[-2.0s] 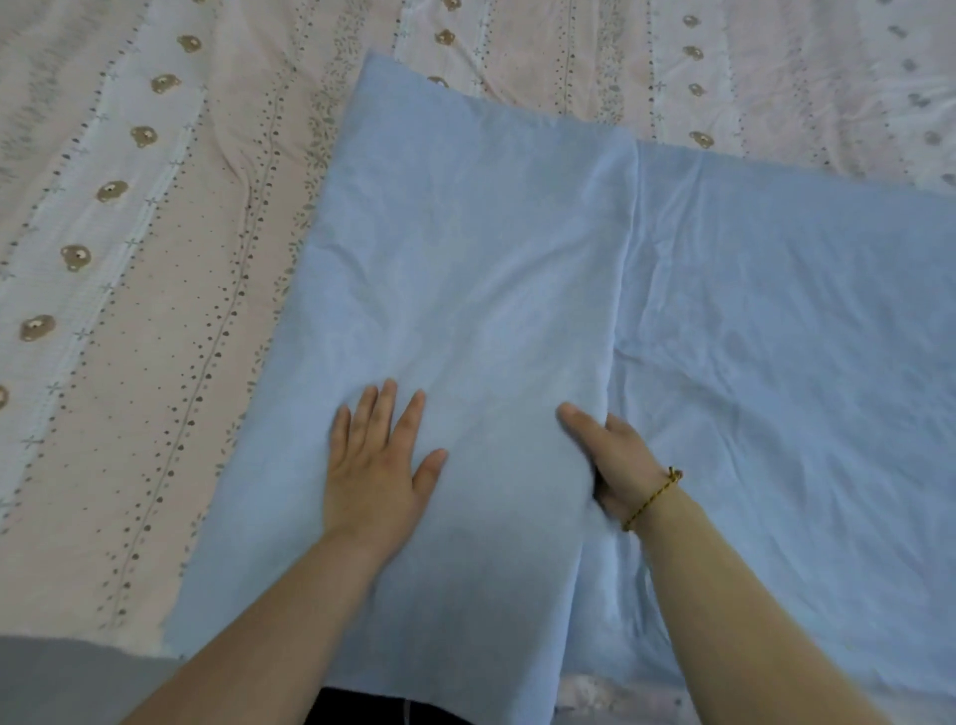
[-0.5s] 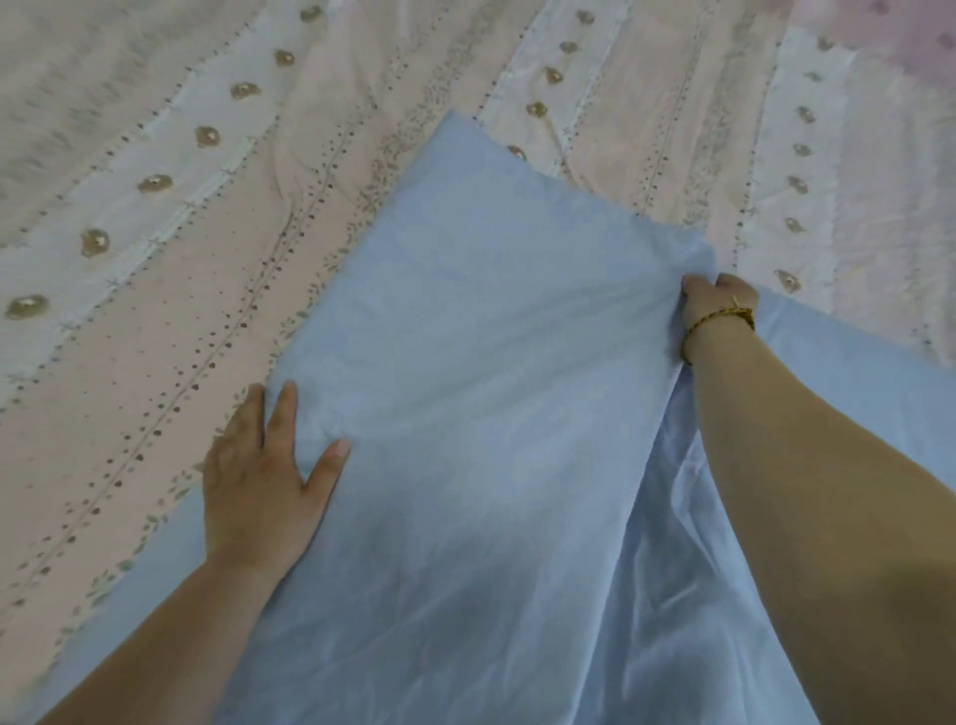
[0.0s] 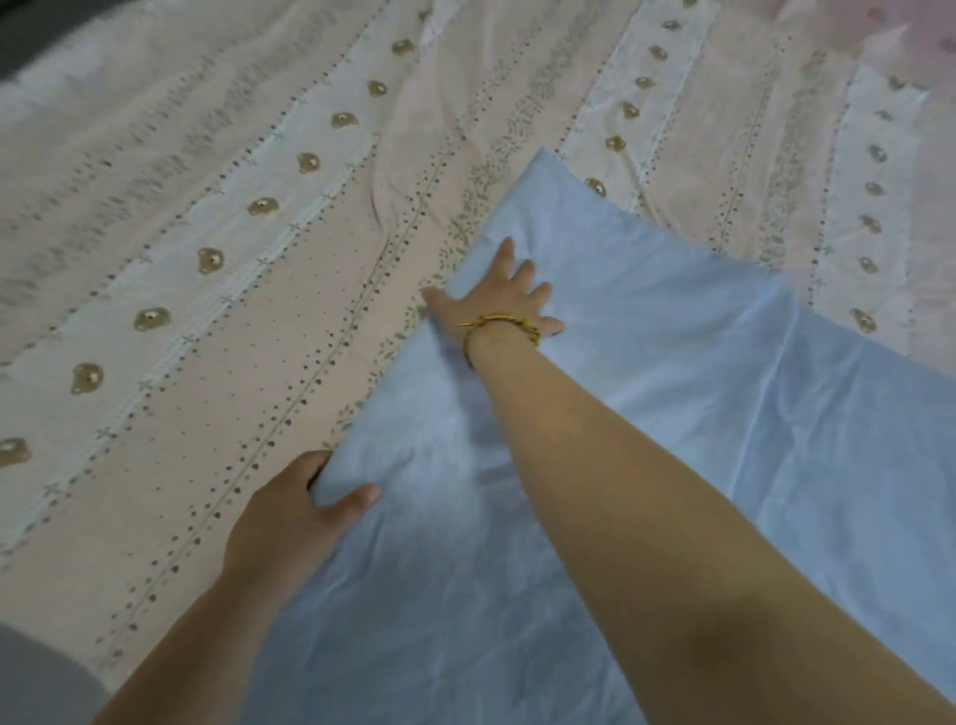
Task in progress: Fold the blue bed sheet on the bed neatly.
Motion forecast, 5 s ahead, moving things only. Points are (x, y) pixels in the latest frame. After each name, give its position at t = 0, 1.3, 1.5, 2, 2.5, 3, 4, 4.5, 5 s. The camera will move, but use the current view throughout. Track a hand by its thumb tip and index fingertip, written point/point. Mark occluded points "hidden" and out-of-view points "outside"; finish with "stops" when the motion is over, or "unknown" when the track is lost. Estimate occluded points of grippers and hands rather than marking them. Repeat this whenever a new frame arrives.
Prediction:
blue bed sheet: (597, 366) outside outside (945, 651) outside outside outside (877, 662) outside
left hand: (371, 477)/(342, 452) outside outside outside outside/(913, 707) outside (794, 667)/(701, 598) (769, 685)/(731, 670) outside
right hand: (434, 293)/(510, 242) outside outside outside outside outside (859, 499)/(873, 422) (810, 439)/(776, 417) outside

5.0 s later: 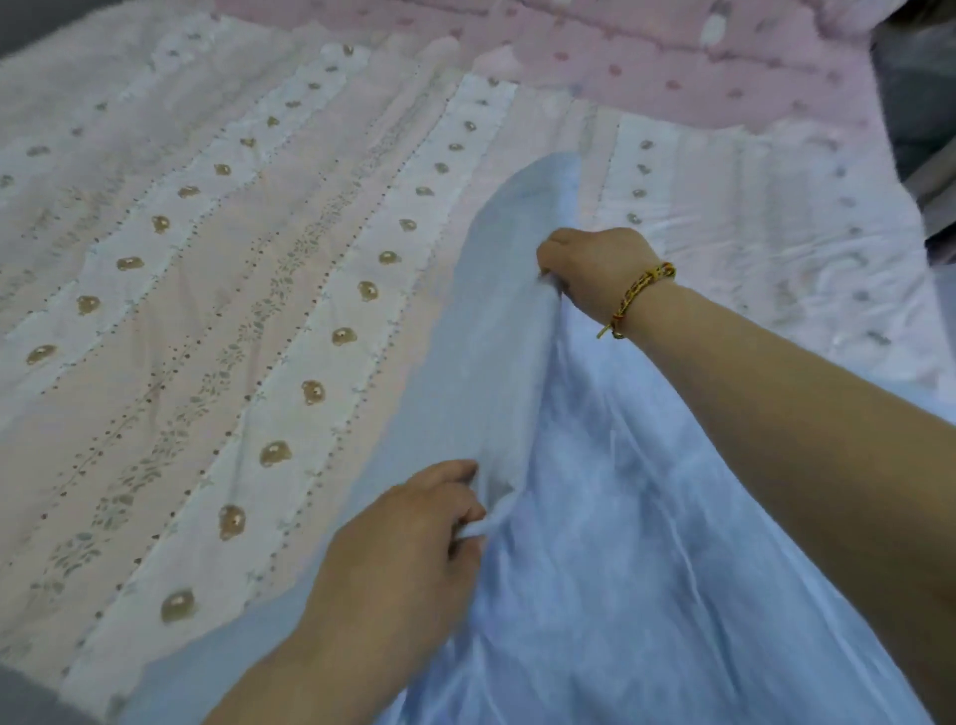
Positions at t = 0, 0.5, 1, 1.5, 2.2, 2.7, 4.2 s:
blue bed sheet: (575, 478) (777, 579) (772, 557) (829, 610) (854, 693) (862, 700) (828, 684)
left hand: (480, 496)/(496, 511) outside (899, 684)/(854, 637) outside/(820, 700) outside outside (638, 621)/(650, 658)
right hand: (580, 267)/(555, 264) (930, 474)/(887, 437) (864, 436)/(857, 430) (858, 551)/(833, 553) outside outside outside

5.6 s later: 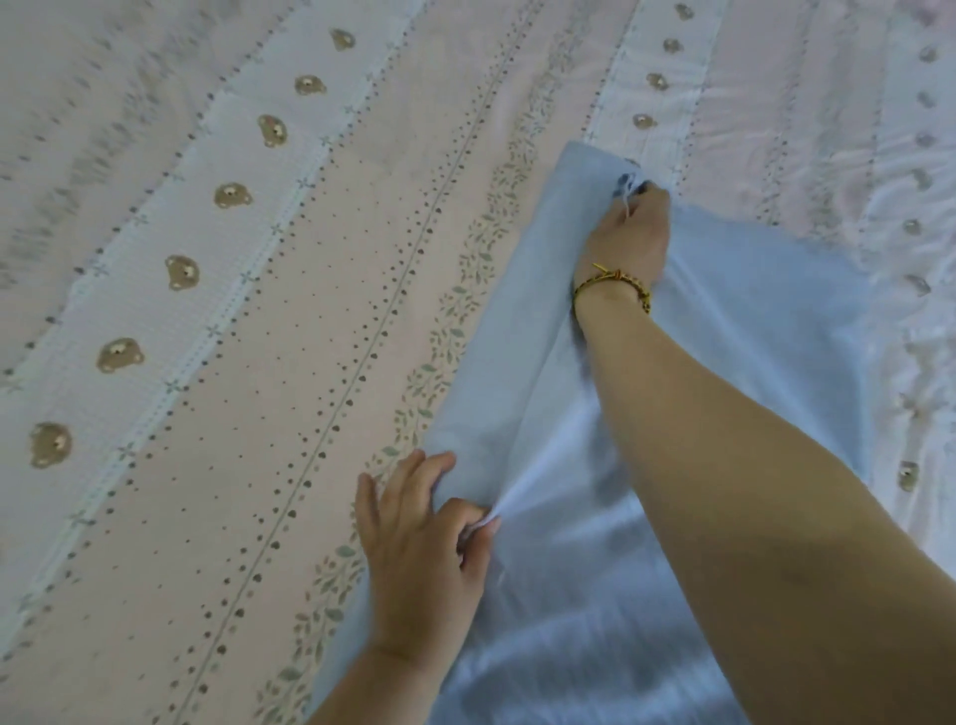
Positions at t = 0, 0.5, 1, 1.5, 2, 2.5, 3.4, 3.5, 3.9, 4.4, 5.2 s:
blue bed sheet: (597, 501) (647, 476) (648, 596) (634, 621) (648, 604) (704, 717) (682, 339) (678, 333) (663, 337) (662, 331) outside
left hand: (489, 516)/(476, 536) (478, 655)/(437, 559) (436, 713)/(402, 697) outside outside outside (621, 112)/(636, 97) (630, 101)/(636, 53) (688, 273)/(664, 241) (609, 249)/(563, 166) outside/(860, 152)
right hand: (628, 203)/(618, 197) (492, 428)/(538, 351) outside outside outside outside (886, 259)/(865, 229) (856, 259)/(858, 215) (699, 275)/(711, 240) (751, 326)/(822, 289) outside

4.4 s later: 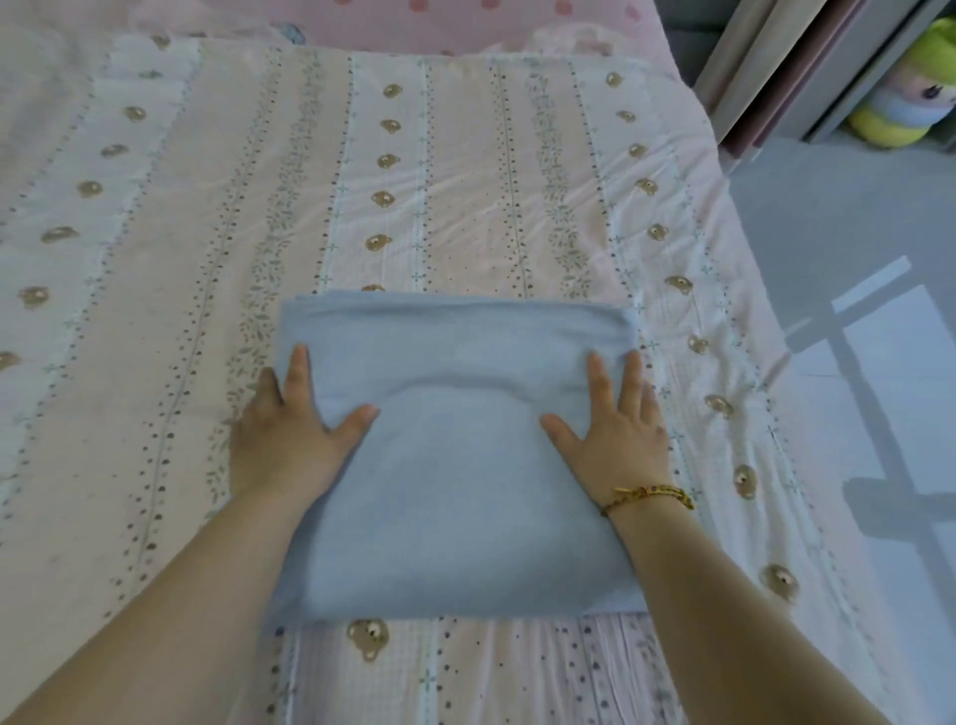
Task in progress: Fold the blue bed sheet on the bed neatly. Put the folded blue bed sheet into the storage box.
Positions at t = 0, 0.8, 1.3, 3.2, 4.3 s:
blue bed sheet: (460, 456) (715, 626) hidden outside outside
left hand: (370, 397)/(290, 335) (411, 488)/(320, 401) unknown
right hand: (546, 410)/(599, 344) outside unknown

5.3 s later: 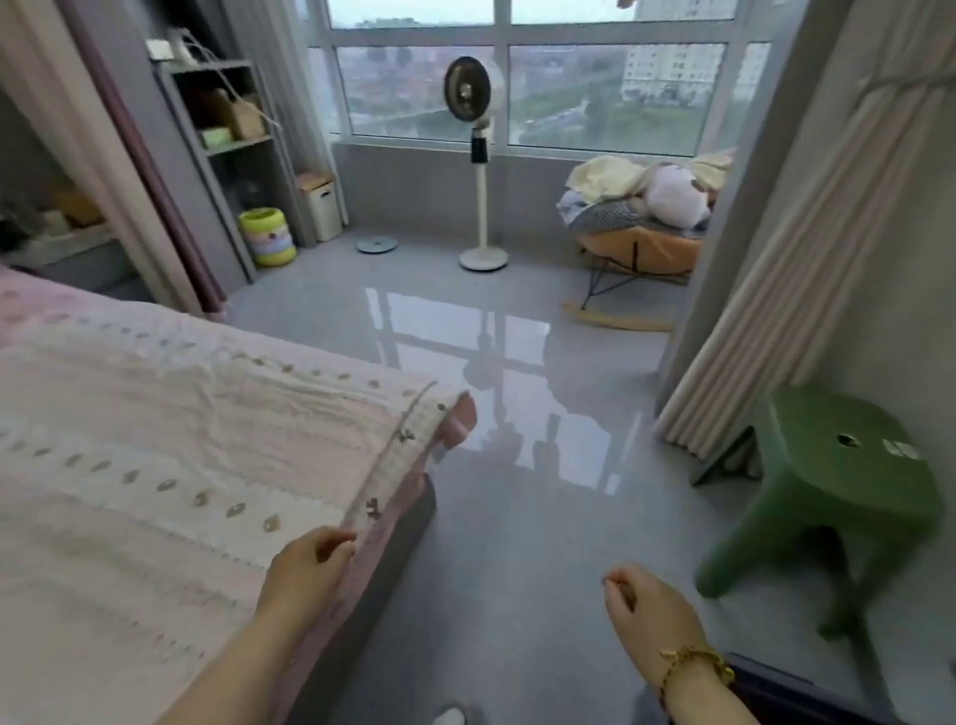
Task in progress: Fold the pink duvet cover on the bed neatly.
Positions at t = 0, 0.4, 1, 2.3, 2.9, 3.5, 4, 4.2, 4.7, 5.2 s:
left hand: (352, 541)/(365, 538) outside unknown
right hand: (600, 578)/(598, 590) outside unknown

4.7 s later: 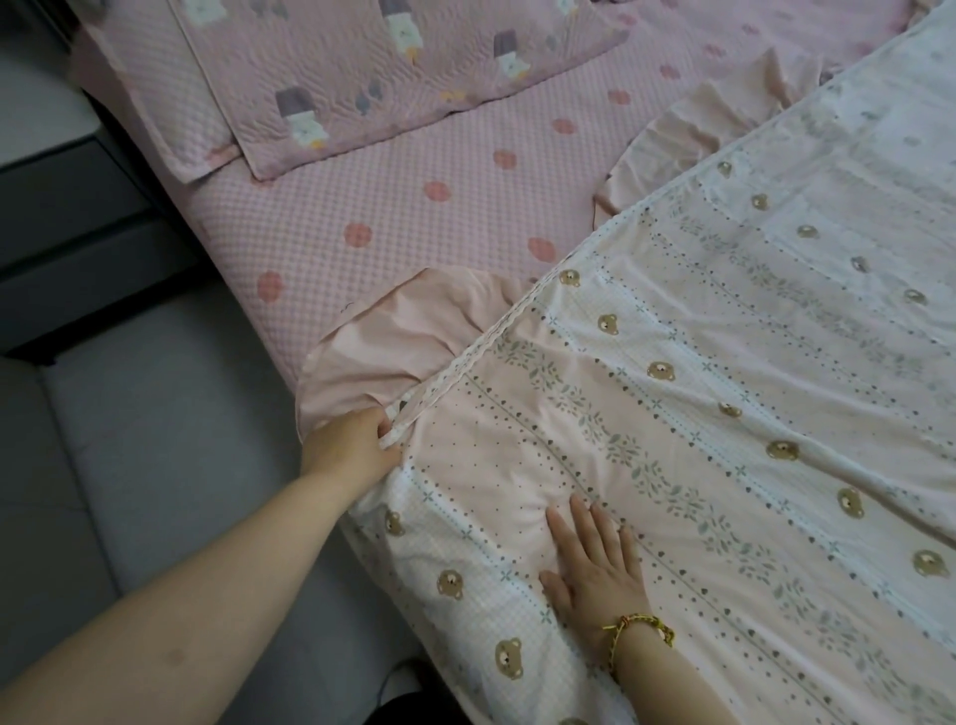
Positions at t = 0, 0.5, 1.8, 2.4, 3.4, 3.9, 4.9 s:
pink striped duvet cover with bears: (710, 411) (790, 456) outside outside outside outside outside
left hand: (402, 430)/(389, 433) (484, 571)/(487, 534) outside outside outside outside outside
right hand: (543, 577)/(550, 523) (504, 430)/(529, 436) outside outside outside outside outside

